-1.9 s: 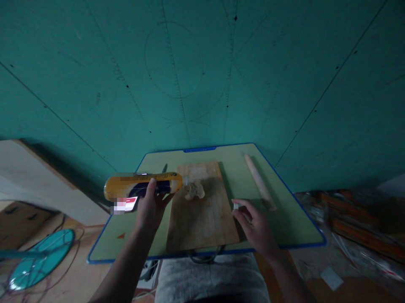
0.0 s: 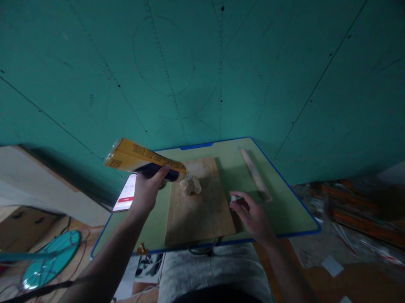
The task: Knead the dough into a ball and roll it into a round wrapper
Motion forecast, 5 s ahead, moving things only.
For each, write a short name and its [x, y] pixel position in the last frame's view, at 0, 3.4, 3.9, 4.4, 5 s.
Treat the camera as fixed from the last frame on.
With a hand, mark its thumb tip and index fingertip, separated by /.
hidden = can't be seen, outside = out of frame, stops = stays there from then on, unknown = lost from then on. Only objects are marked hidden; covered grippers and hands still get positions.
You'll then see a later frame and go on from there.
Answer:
yellow oil bottle with dark label: [147, 162] [241, 253] hidden hidden hidden
lump of pale dough: [191, 186] [191, 186] [196, 184] [189, 174] [191, 175]
right hand: [231, 201]/[228, 195] [252, 253]/[250, 253] unknown

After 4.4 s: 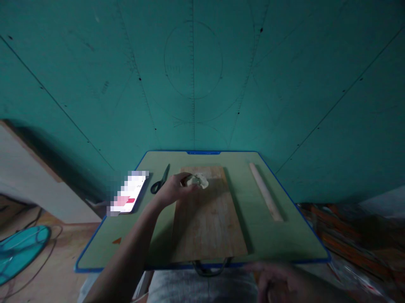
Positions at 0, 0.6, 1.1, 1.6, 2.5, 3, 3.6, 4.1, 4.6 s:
lump of pale dough: [197, 181] [203, 185] [207, 192] [207, 188] [210, 190] [214, 190] [213, 195] [216, 194] [218, 193]
left hand: [196, 184]/[193, 180] [200, 190]/[199, 179] [210, 203]/[206, 184] [209, 194]/[204, 181] [206, 194]/[206, 185] [207, 197]/[208, 184] [207, 196]/[201, 183] [188, 175]/[189, 180] [190, 177]/[191, 185]

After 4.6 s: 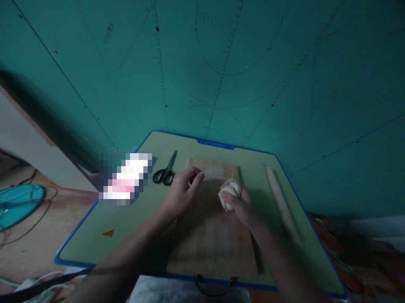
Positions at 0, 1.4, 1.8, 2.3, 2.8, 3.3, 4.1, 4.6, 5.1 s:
lump of pale dough: [229, 194] [235, 202] [205, 186] [202, 200] [211, 198] [208, 207] [199, 210] [209, 192] [217, 178]
left hand: [203, 174]/[202, 183] [201, 172]/[199, 183] [200, 171]/[199, 179] [200, 208]/[198, 198] [214, 201]/[215, 194] [198, 164]/[198, 160] [189, 164]/[191, 164] [195, 162]/[195, 160] [193, 159]/[195, 162]
right hand: [221, 192]/[224, 191] [229, 179]/[232, 197] [207, 185]/[203, 182] [239, 179]/[232, 180] [242, 175]/[235, 178] [200, 209]/[199, 196] [193, 214]/[188, 203] [190, 203]/[189, 196] [213, 181]/[209, 175]

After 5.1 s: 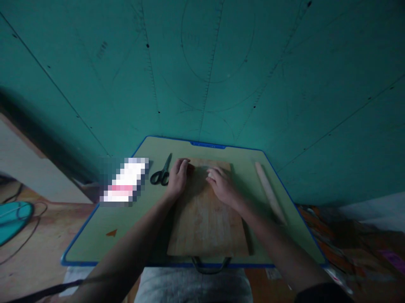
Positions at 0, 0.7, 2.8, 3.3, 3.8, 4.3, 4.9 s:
lump of pale dough: [211, 175] [222, 181] [233, 181] [232, 181] [225, 172] [200, 163] hidden
right hand: [207, 178]/[203, 173] [222, 164]/[217, 170] [230, 163]/[232, 172] [229, 162]/[232, 173] [230, 159]/[225, 164] [237, 158]/[226, 158] [240, 159]/[233, 164]

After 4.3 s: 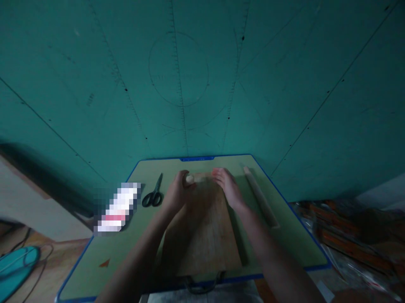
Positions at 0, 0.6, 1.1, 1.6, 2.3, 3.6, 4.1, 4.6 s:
lump of pale dough: [189, 179] hidden hidden [212, 221] [205, 196] [205, 205] [175, 201] [176, 206]
wooden cutting board: [200, 221] [200, 221] [200, 221] [203, 247] [196, 237] [196, 225] stops
left hand: [194, 185]/[191, 175] [210, 199]/[215, 192] [214, 199]/[213, 190] [212, 221]/[216, 221] [212, 201]/[213, 197] [209, 212]/[213, 206] [174, 194]/[175, 198] [172, 195]/[173, 200]
right hand: [220, 169]/[212, 171] [224, 168]/[220, 175] [224, 170]/[221, 176] [227, 168]/[224, 174] [210, 180]/[203, 181] [205, 175]/[200, 177] [196, 201]/[195, 188] [192, 242]/[195, 209]

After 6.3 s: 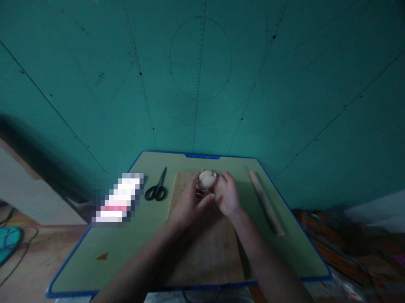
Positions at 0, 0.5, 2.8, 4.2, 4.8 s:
lump of pale dough: [207, 179] [187, 176] [198, 196] [208, 188] [203, 190]
left hand: [210, 193]/[205, 177] [189, 172]/[189, 175] [203, 183]/[196, 192] [212, 199]/[206, 177] [206, 200]/[199, 188]
right hand: [223, 168]/[208, 175] [214, 181]/[216, 175] [196, 183]/[195, 195] [217, 172]/[206, 185] [213, 176]/[206, 185]

